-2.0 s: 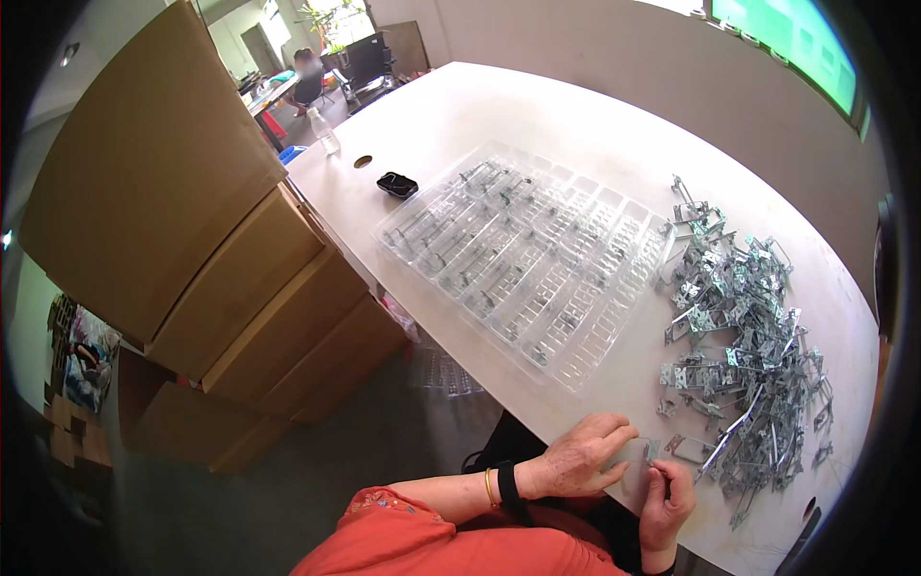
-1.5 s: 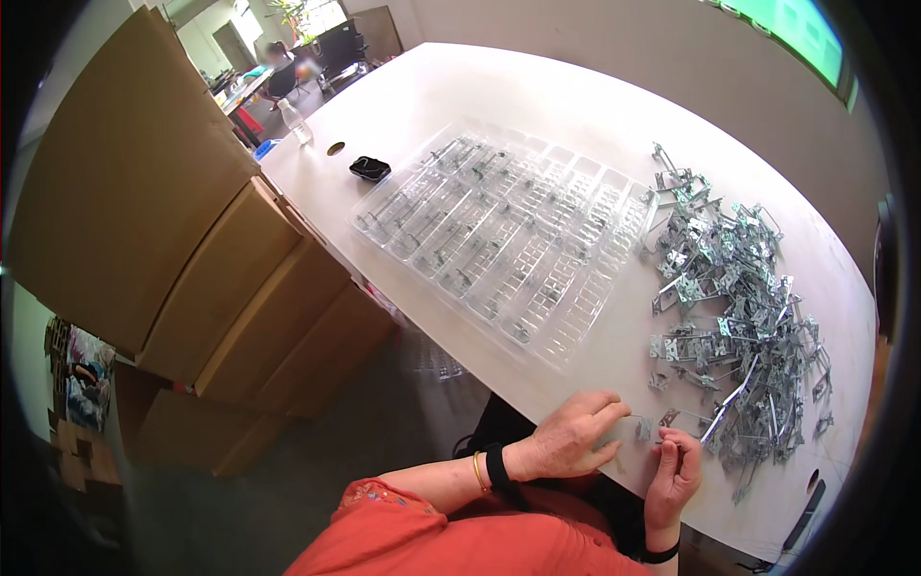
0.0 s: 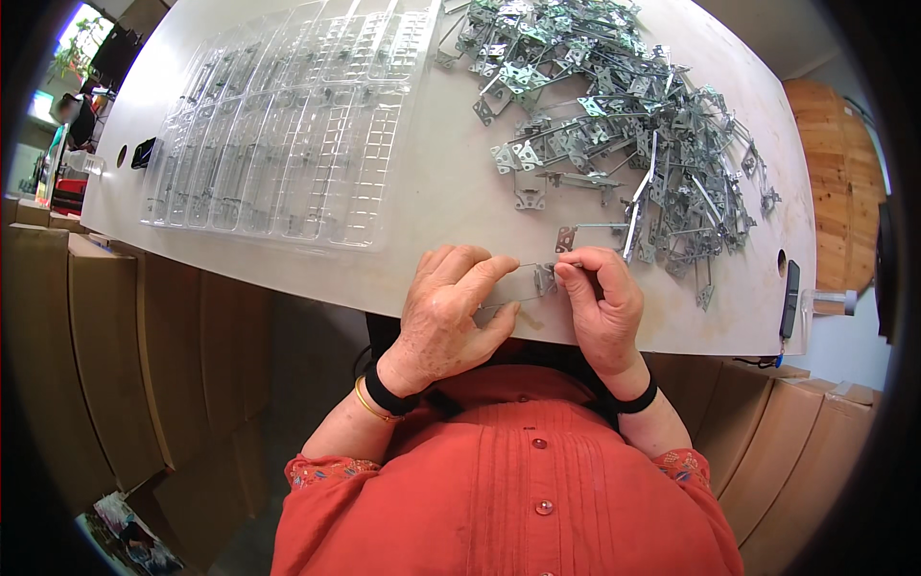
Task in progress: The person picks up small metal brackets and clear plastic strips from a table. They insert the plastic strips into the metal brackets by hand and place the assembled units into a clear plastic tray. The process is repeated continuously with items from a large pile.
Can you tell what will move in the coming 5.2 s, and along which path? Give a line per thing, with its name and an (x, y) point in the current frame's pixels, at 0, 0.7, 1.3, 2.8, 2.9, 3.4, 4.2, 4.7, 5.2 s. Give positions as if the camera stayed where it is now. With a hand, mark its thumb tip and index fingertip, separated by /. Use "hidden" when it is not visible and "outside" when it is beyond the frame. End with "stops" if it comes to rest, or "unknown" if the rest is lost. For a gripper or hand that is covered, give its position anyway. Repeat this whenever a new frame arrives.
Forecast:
metal bracket: hidden (514, 283) (515, 283) (511, 279) (511, 279) (511, 278) (512, 276) (506, 270) (494, 260)

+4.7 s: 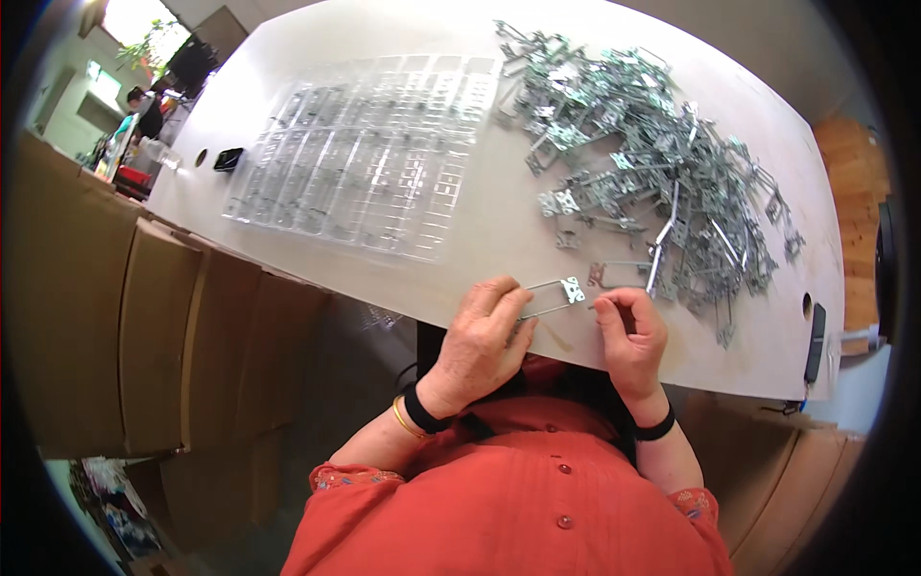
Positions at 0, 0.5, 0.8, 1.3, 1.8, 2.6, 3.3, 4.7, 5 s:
metal bracket: (544, 300) (535, 290) (528, 277) (523, 275) (524, 279) (381, 211) hidden hidden hidden
left hand: (527, 321)/(529, 296) (525, 300)/(520, 300) (517, 286)/(513, 289) (520, 286)/(505, 276) (518, 309)/(510, 297) (378, 215)/(371, 216) (317, 103)/(318, 105) (348, 114)/(349, 112) (346, 114)/(346, 113)

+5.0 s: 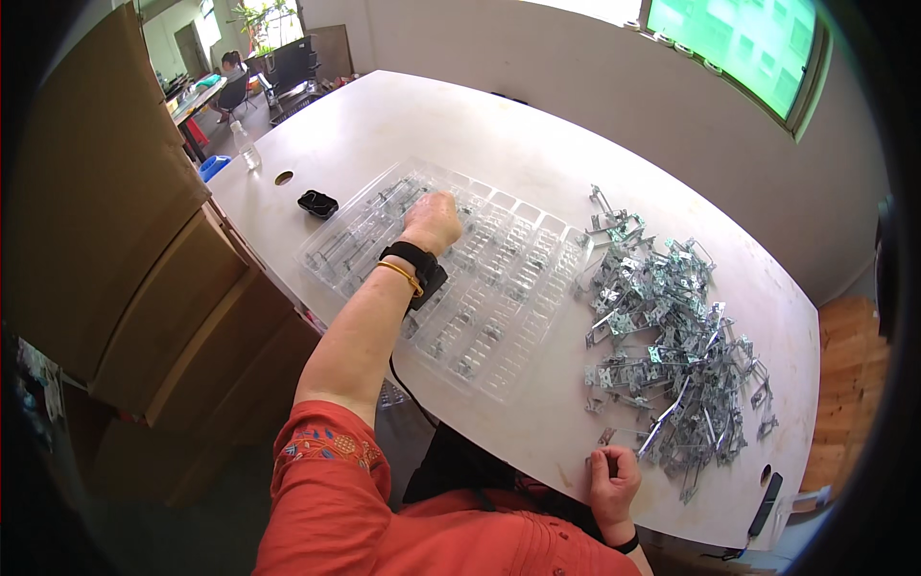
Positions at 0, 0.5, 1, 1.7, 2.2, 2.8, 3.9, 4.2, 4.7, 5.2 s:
metal bracket: (625, 439) (625, 439) (625, 439) (625, 439) (625, 439) (625, 439) (615, 435) (614, 437) (586, 436) (564, 441)
small thin metal pin: (589, 458) (588, 456) (585, 451) (584, 449) (584, 452) (587, 454) (584, 480) (593, 474) (598, 474) (600, 460)
left hand: (445, 222)/(443, 218) (510, 272)/(506, 271) outside outside outside outside (603, 428)/(600, 423) (604, 430)/(596, 430) (572, 427)/(565, 428) (550, 425)/(544, 424)
right hand: (594, 455)/(600, 457) (593, 455)/(599, 457) (588, 450)/(592, 452) (588, 450)/(594, 450) (588, 453)/(595, 452) (588, 454)/(595, 455) (580, 486)/(586, 483) (590, 480)/(597, 475) (596, 480)/(603, 476) (603, 464)/(608, 456)

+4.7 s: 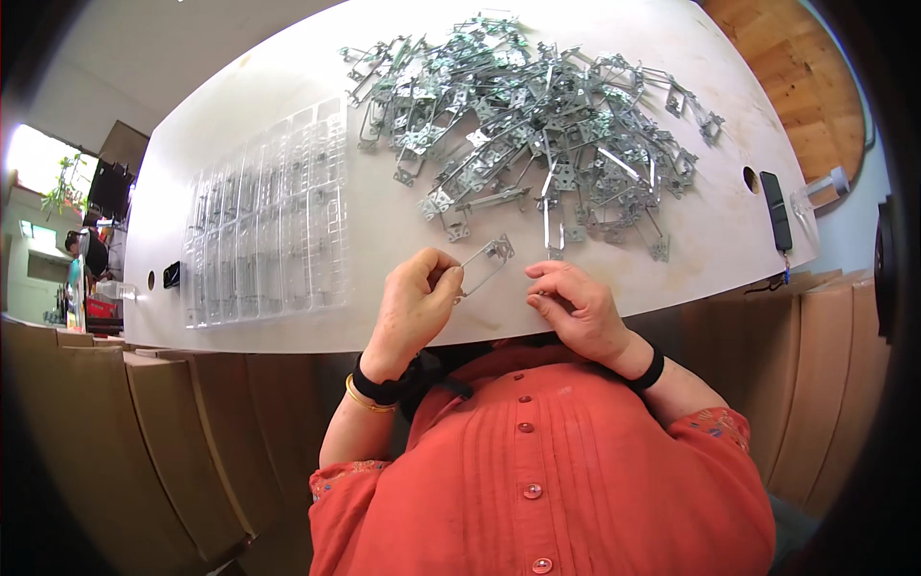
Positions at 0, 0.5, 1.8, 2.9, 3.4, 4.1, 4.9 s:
metal bracket: (479, 268) (467, 286) (471, 293) stops
small thin metal pin: (530, 294) (518, 280) (505, 269) stops
left hand: (458, 269)/(457, 274) (440, 282)/(440, 283) (447, 284)/(448, 290) stops
right hand: (533, 301)/(537, 293) (526, 281)/(522, 270) (511, 272)/(510, 263) stops

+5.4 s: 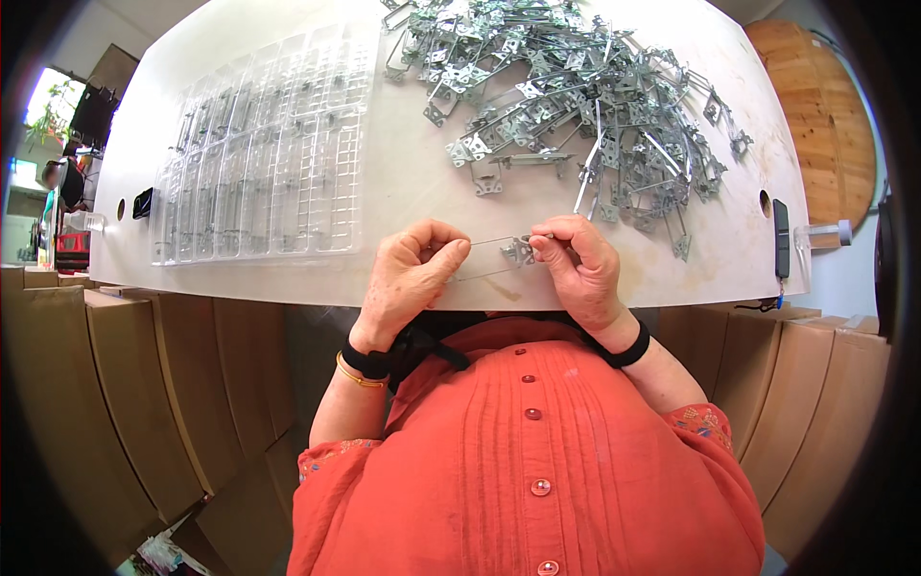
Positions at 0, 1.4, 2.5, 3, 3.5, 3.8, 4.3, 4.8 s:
metal bracket: (489, 258) (482, 250) (482, 249) (487, 253) (480, 244) (479, 238) (474, 237) (458, 232)
small thin metal pin: (528, 236) (527, 244) (521, 244) (528, 247) (525, 251) (519, 260) (510, 275) (521, 258)
left hand: (465, 241)/(462, 248) (458, 236)/(458, 240) (459, 236)/(459, 240) (462, 236)/(463, 240) (456, 219)/(445, 212) (450, 211)/(434, 199) (496, 242)/(481, 248) (469, 250)/(456, 258)
right hand: (534, 241)/(538, 232) (532, 246)/(537, 238) (526, 248)/(532, 242) (529, 247)/(537, 240) (529, 255)/(531, 249) (527, 263)/(528, 257) (517, 279)/(518, 271) (526, 266)/(527, 255)

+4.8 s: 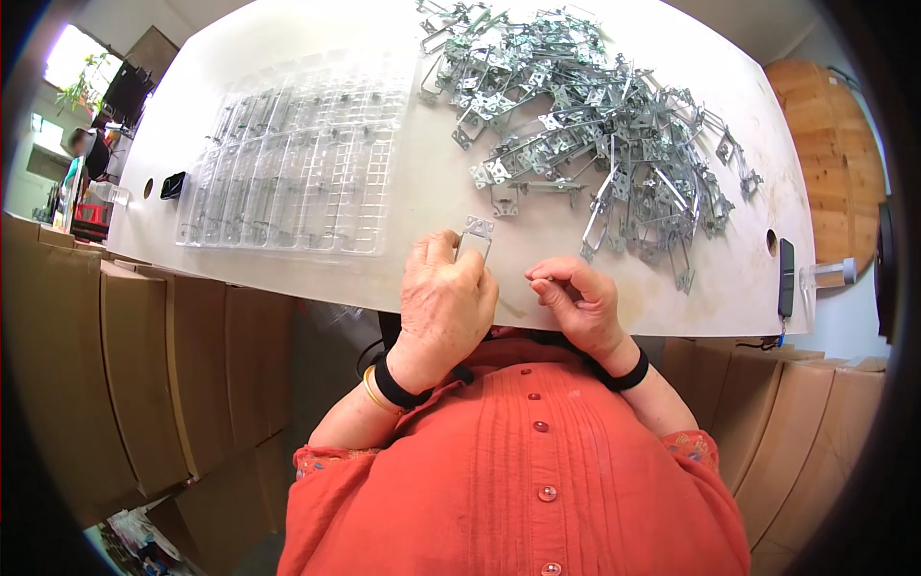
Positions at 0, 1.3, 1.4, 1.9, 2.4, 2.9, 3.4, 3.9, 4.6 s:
metal bracket: (473, 249) (510, 278) (510, 280) (511, 281) (511, 281) (512, 281) (510, 281) (506, 277) (503, 273)
small thin metal pin: (530, 279) (543, 257) (542, 258) (541, 259) (541, 260) (542, 259) (535, 260) stops
left hand: (482, 267)/(470, 273) (498, 298)/(504, 258) (501, 298)/(505, 258) (501, 299)/(507, 261) (502, 299)/(507, 261) (503, 298)/(507, 260) (502, 299)/(506, 259) (499, 294)/(501, 256) (498, 291)/(496, 254)
right hand: (534, 287)/(535, 277) (552, 261)/(549, 249) (551, 261)/(549, 249) (546, 263)/(548, 251) (544, 264)/(549, 253) (546, 262)/(547, 251) (542, 265)/(545, 254) (550, 261)/(552, 255) (545, 265)/(550, 260)

